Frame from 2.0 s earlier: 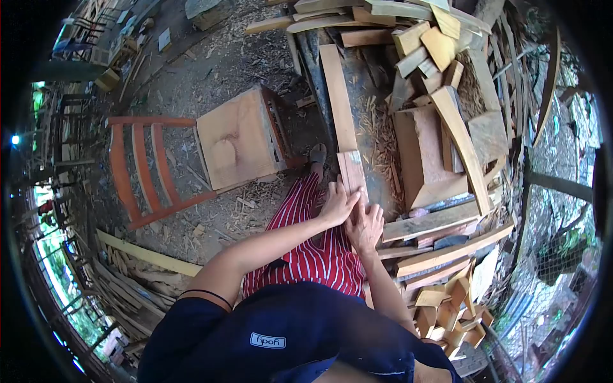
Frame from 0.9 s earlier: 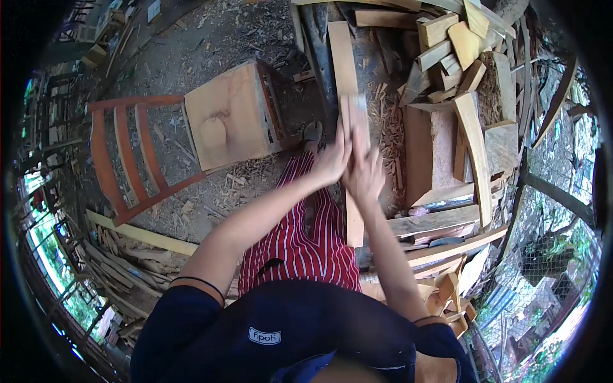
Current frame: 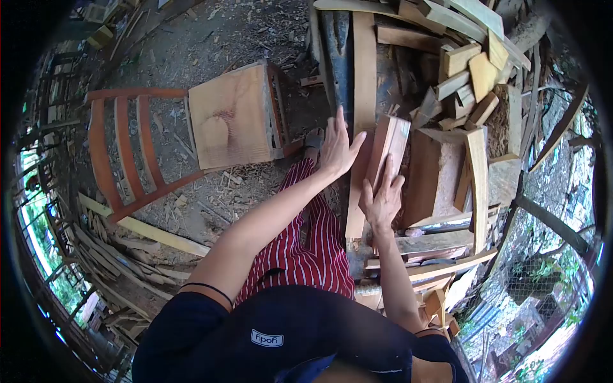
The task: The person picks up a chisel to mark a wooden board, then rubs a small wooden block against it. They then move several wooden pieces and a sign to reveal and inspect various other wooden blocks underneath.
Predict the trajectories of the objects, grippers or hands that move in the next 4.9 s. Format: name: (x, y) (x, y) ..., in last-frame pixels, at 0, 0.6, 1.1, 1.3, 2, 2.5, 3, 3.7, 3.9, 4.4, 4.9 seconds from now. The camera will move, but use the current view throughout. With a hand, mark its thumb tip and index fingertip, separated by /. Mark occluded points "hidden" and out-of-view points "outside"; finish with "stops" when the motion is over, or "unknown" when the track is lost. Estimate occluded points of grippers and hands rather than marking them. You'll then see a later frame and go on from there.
long pale wooden board: (363, 124) (334, 145) (255, 179) (278, 225) (367, 191) (364, 159) (366, 154) (365, 158) (365, 161) (361, 144) (363, 139)
small pinkish wooden sanding block: (387, 155) (390, 183) (398, 208) (398, 208) (398, 208) (398, 208) (398, 208) (398, 208) (400, 209) (378, 200) (371, 147)
left hand: (365, 137)/(340, 108) (353, 138)/(337, 113) (238, 213)/(243, 168) (243, 233)/(268, 201) (368, 193)/(376, 194) (358, 151)/(380, 146) (352, 195)/(368, 180) (351, 202)/(368, 190) (348, 201)/(365, 190) (343, 179)/(337, 158) (359, 141)/(346, 119)
right hand: (366, 181)/(390, 156) (377, 205)/(393, 184) (365, 215)/(394, 200) (348, 249)/(358, 227) (353, 267)/(382, 252) (348, 228)/(374, 210) (350, 217)/(375, 199) (351, 228)/(374, 207) (368, 224)/(391, 210) (364, 210)/(375, 189) (361, 171)/(365, 143)

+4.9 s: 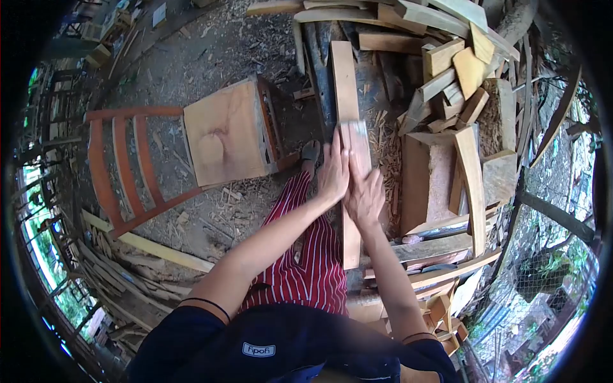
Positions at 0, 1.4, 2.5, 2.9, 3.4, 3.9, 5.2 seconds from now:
long pale wooden board: (351, 148) (349, 160) (345, 159) (339, 157) (346, 139) (345, 157) (343, 155)
small pinkish wooden sanding block: (356, 156) (357, 207) (346, 216) (342, 213) (344, 185) (352, 208) (344, 96)
left hand: (346, 150)/(333, 130) (337, 208)/(333, 201) (331, 251)/(333, 245) (327, 254)/(330, 245) (335, 238)/(338, 234) (336, 257)/(339, 250) (346, 73)/(328, 54)
right hand: (350, 180)/(352, 152) (345, 223)/(358, 198) (334, 226)/(349, 201) (332, 226)/(345, 198) (337, 204)/(351, 175) (341, 225)/(353, 196) (338, 105)/(348, 91)

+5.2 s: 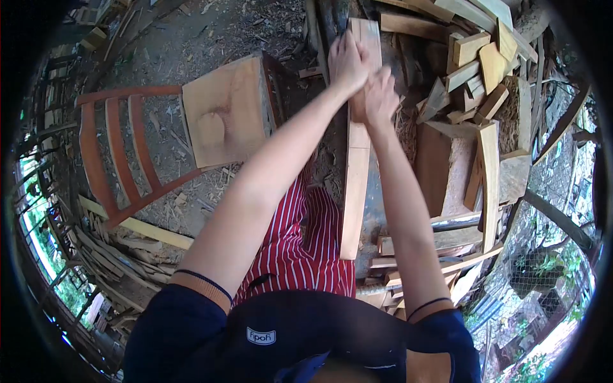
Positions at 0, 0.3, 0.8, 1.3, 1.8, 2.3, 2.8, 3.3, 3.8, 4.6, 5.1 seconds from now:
small pinkish wooden sanding block: (364, 77) (364, 107) (363, 153) (367, 79) (361, 171) (368, 77) (363, 171) (368, 77) (364, 162) (358, 210) (365, 60)
left hand: (365, 53)/(346, 31) (368, 104)/(345, 71) (366, 153)/(346, 121) (372, 73)/(348, 43) (367, 177)/(345, 145) (373, 70)/(352, 38) (364, 179)/(349, 146) (370, 76)/(350, 44) (366, 169)/(350, 135) (357, 219)/(344, 187) (367, 50)/(349, 20)
right hand: (356, 86)/(367, 72) (356, 134)/(368, 114) (354, 180)/(367, 156) (360, 104)/(372, 80) (354, 196)/(361, 177) (364, 100)/(374, 79) (355, 196)/(362, 177) (362, 106)/(369, 84) (356, 191)/(364, 168) (348, 233)/(354, 214) (361, 83)/(368, 66)

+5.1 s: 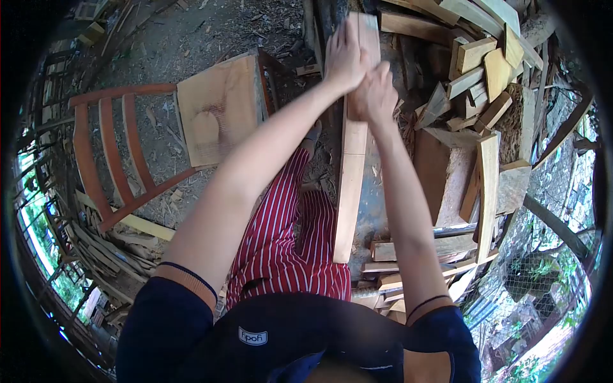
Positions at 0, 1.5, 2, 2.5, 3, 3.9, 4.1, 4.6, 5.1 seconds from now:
small pinkish wooden sanding block: (363, 62) (356, 174) (364, 98) (358, 141) (362, 132) (348, 201) (360, 113) (357, 133) (356, 151)
left hand: (365, 52)/(347, 20) (358, 184)/(343, 150) (364, 93)/(346, 57) (361, 150)/(343, 113) (362, 135)/(345, 99) (350, 211)/(335, 178) (361, 113)/(343, 77) (362, 141)/(344, 104) (357, 156)/(342, 123)
right hand: (359, 86)/(366, 68) (349, 202)/(353, 180) (362, 124)/(366, 101) (352, 172)/(359, 146) (354, 161)/(362, 138) (344, 222)/(346, 207) (356, 141)/(358, 119) (352, 162)/(357, 140) (350, 180)/(354, 157)

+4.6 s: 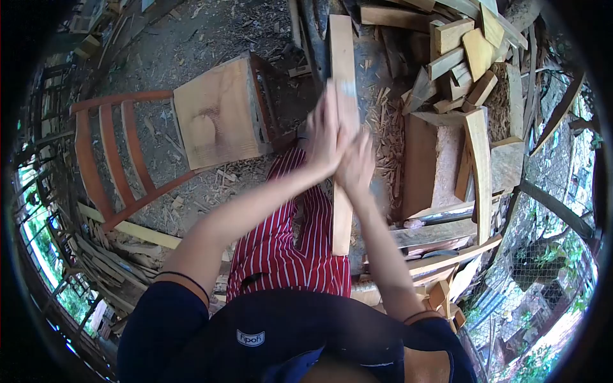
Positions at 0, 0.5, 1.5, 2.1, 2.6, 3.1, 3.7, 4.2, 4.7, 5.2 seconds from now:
long pale wooden board: (344, 139) (344, 139) (344, 139) (344, 139) (348, 141) (348, 138) (347, 122) (343, 112) stops
small pinkish wooden sanding block: (346, 122) (346, 140) (348, 160) (369, 86) (383, 149) (383, 149) (382, 143) (353, 165) (347, 101) (347, 52)
left hand: (349, 127)/(329, 92) (346, 143)/(329, 112) (350, 170)/(331, 137) (340, 81)/(321, 62) (347, 159)/(331, 146) (352, 150)/(337, 143) (337, 131)/(330, 127) (342, 182)/(325, 155) (339, 106)/(326, 88) (339, 46)/(325, 40)
right hand: (342, 150)/(346, 128) (342, 168)/(345, 146) (343, 185)/(348, 171) (356, 104)/(368, 72) (332, 215)/(348, 192) (341, 217)/(357, 192) (378, 172)/(406, 154) (348, 188)/(379, 164) (341, 120)/(353, 88) (337, 68)/(348, 35)

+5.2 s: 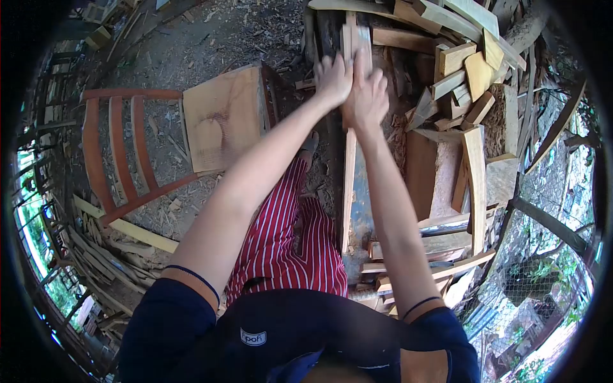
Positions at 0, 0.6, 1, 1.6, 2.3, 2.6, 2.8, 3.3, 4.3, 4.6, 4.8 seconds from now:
long pale wooden board: (351, 136) (351, 136) (351, 136) (351, 136) (351, 136) (351, 136) (351, 136) (351, 136) (351, 136) (353, 164) (350, 164)
small pinkish wooden sanding block: (357, 69) (356, 104) (357, 60) (350, 136) (352, 165) (355, 147) (357, 77) (353, 151) (362, 106) (383, 176) (387, 180)
left hand: (352, 64)/(339, 57) (351, 102)/(337, 84) (352, 52)/(342, 49) (345, 137)/(332, 115) (347, 168)/(335, 145) (350, 152)/(335, 126) (352, 72)/(338, 53) (350, 154)/(338, 129) (357, 105)/(344, 83) (357, 173)/(341, 146) (348, 167)/(339, 147)
right hand: (349, 84)/(362, 54) (351, 120)/(362, 90) (348, 72)/(363, 45) (340, 154)/(356, 122) (343, 185)/(359, 155) (346, 168)/(359, 136) (348, 86)/(360, 55) (347, 170)/(361, 139) (355, 124)/(371, 93) (372, 194)/(396, 174) (367, 211)/(387, 194)

